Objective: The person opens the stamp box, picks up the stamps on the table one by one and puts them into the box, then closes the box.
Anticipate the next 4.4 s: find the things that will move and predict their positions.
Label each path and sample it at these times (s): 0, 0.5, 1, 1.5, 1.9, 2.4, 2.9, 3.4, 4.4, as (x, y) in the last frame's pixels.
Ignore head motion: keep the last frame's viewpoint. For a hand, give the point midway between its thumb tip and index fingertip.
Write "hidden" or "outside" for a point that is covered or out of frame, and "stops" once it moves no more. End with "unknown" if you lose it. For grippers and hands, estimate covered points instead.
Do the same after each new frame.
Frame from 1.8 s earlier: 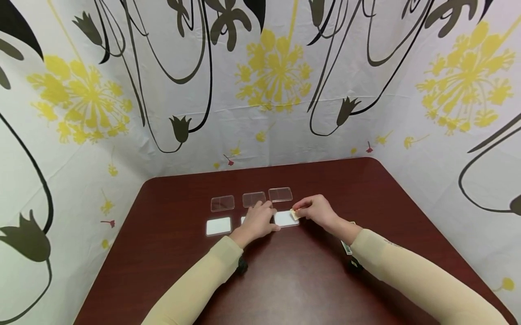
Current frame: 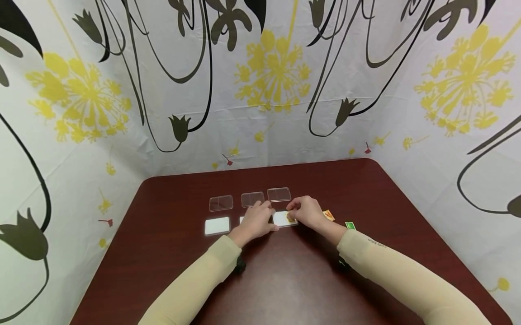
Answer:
orange and yellow stamp: (328, 215) (328, 215) (328, 215) (328, 215) (328, 215) (327, 215) (326, 212) (326, 207) (314, 205)
right hand: (293, 213) (294, 212) (301, 203) (321, 204) (330, 212) (331, 217) (328, 213) (329, 205) (319, 202)

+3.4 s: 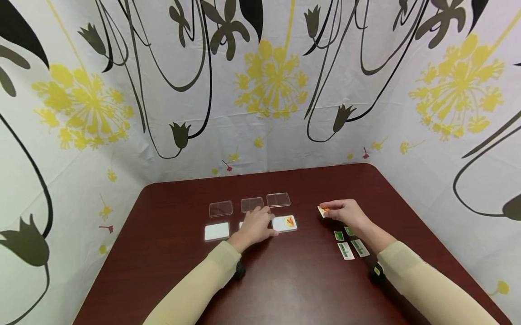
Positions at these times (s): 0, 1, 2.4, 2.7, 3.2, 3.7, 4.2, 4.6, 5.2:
orange and yellow stamp: (324, 211) (313, 209) (283, 220) (280, 221) stops
right hand: (327, 209) (317, 206) (286, 215) (283, 218) stops

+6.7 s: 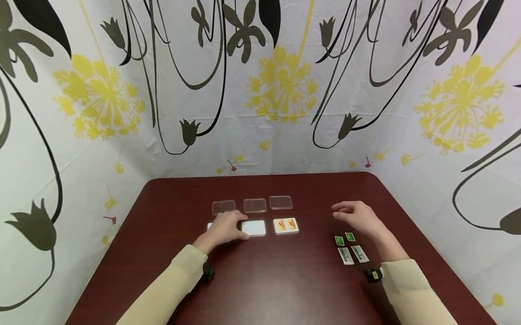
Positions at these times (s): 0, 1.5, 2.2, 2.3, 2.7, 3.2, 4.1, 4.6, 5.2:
small green stamp: (350, 237) (349, 237) (349, 226) (348, 225) (342, 217) (324, 213) (288, 215) (270, 217) (261, 225)
right hand: (338, 212) (352, 238) (352, 226) (351, 224) (346, 215) (331, 210) (292, 215) (274, 216) (264, 224)

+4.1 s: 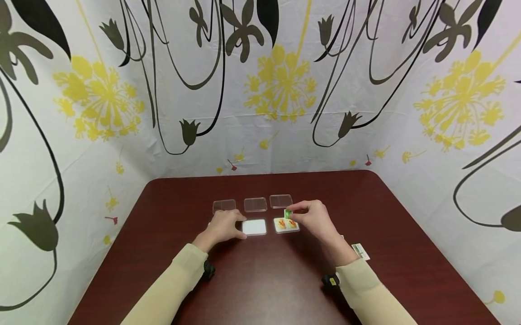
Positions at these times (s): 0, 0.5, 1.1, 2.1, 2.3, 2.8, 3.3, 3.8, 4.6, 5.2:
small green stamp: (288, 214) (270, 216) (261, 224) stops
right hand: (292, 214) (274, 215) (264, 223) (263, 225) (263, 224) (263, 213) (280, 209) (317, 216) (346, 234) (347, 233)

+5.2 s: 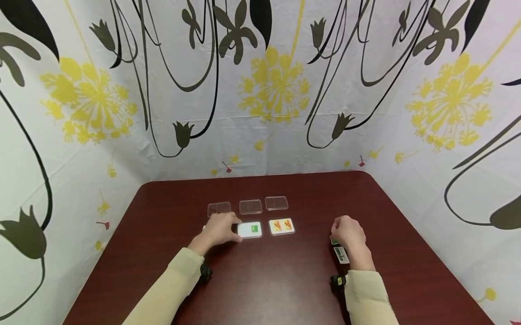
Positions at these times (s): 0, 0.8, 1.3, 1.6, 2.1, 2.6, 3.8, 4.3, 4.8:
small green stamp: (334, 239) (321, 224) (306, 215) (288, 214) (265, 214) (249, 221) (244, 229) stops
right hand: (342, 234) (324, 222) (309, 215) (291, 213) (269, 211) (254, 218) (251, 224) stops

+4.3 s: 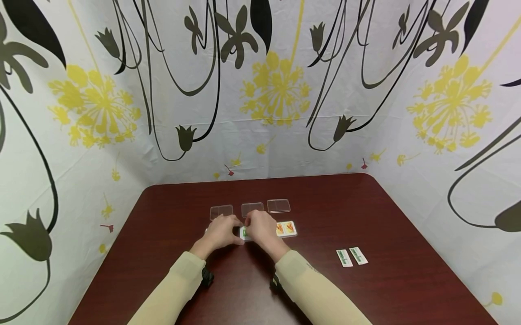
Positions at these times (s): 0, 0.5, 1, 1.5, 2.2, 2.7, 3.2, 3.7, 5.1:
white stamp with green print: (344, 258) (344, 258) (344, 258) (344, 258) (344, 258) (344, 258) (343, 255) (342, 254) (319, 231)
left hand: (249, 235) (249, 235) (250, 235) (248, 227) (223, 230) (216, 235) stops
right hand: (253, 228) (252, 227) (255, 217) (280, 210) (340, 230) (349, 247) (347, 253) (350, 255) (320, 229)

